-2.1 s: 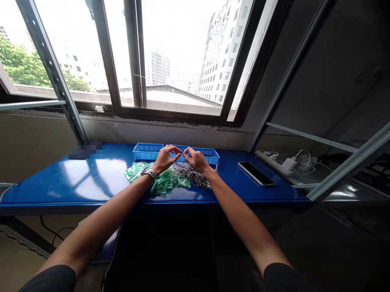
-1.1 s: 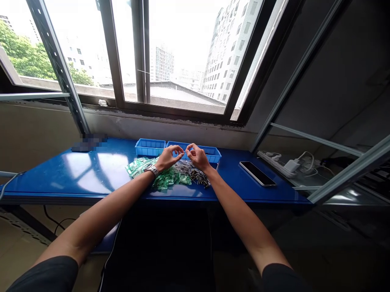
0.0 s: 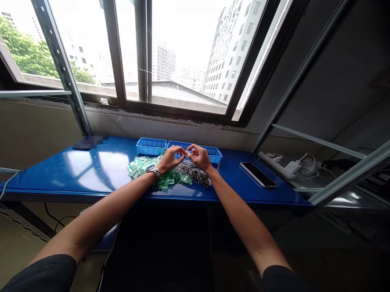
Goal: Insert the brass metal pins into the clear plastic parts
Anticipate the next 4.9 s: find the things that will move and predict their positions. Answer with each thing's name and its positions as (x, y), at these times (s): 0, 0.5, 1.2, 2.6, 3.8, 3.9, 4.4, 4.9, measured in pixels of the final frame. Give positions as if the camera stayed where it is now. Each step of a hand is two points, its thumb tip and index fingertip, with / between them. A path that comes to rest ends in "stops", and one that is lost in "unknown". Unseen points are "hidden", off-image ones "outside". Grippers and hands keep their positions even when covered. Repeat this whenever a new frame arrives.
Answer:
right hand: (186, 153)/(188, 153) (184, 156)/(185, 156) (187, 153)/(188, 153) (186, 154)/(186, 155) (195, 160)/(197, 162) (195, 162)/(197, 162) (197, 164)/(197, 165) (199, 168)/(200, 168)

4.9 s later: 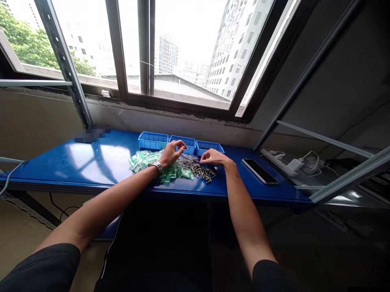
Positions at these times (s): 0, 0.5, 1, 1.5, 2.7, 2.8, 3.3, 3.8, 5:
small metal pin component: (200, 162) (190, 153) (189, 150) stops
right hand: (201, 163)/(202, 164) (191, 155)/(192, 155) (190, 152)/(191, 152) stops

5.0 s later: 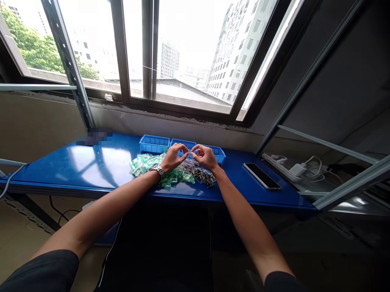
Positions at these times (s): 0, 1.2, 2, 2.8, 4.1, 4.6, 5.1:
small metal pin component: hidden hidden (202, 165) (189, 149) stops
right hand: (190, 154)/(192, 154) (203, 161)/(205, 164) (201, 165)/(204, 168) (190, 147)/(190, 148) (186, 153)/(187, 153) (189, 150)/(190, 150) (189, 149)/(190, 151)

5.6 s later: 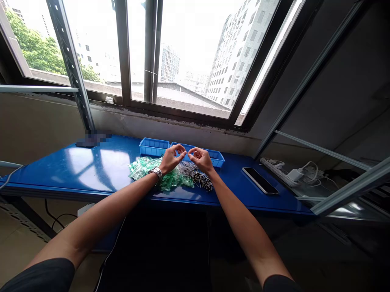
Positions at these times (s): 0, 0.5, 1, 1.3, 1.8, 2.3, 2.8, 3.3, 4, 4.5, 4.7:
small metal pin component: (187, 153) (188, 154) (187, 154) (188, 152) (199, 147) hidden hidden hidden hidden hidden hidden
small metal pin component: hidden hidden hidden hidden hidden hidden (205, 171) (190, 152) stops
right hand: (188, 154)/(189, 155) (188, 154)/(190, 154) (185, 157)/(187, 157) (188, 154)/(189, 155) (199, 148)/(199, 148) (204, 170)/(205, 171) (205, 170)/(207, 172) (190, 149)/(191, 151) (190, 150)/(191, 153) (185, 155)/(187, 157) (188, 154)/(190, 155)

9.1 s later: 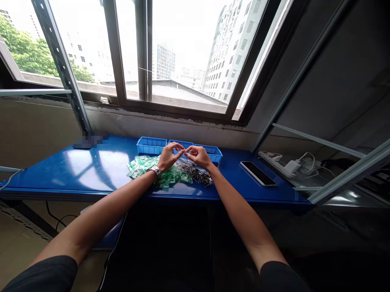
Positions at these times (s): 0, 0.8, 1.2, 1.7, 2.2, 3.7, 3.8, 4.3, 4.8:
small metal pin component: (185, 151) (186, 151) (208, 151) hidden hidden hidden hidden hidden hidden
small metal pin component: hidden hidden hidden (208, 171) (205, 162) (186, 154) stops
right hand: (184, 155)/(186, 155) (186, 155)/(187, 156) (208, 150)/(209, 152) (209, 172)/(209, 173) (208, 162)/(209, 162) (185, 157)/(186, 157) (185, 157)/(186, 157) (188, 154)/(189, 155) (185, 157)/(185, 157)

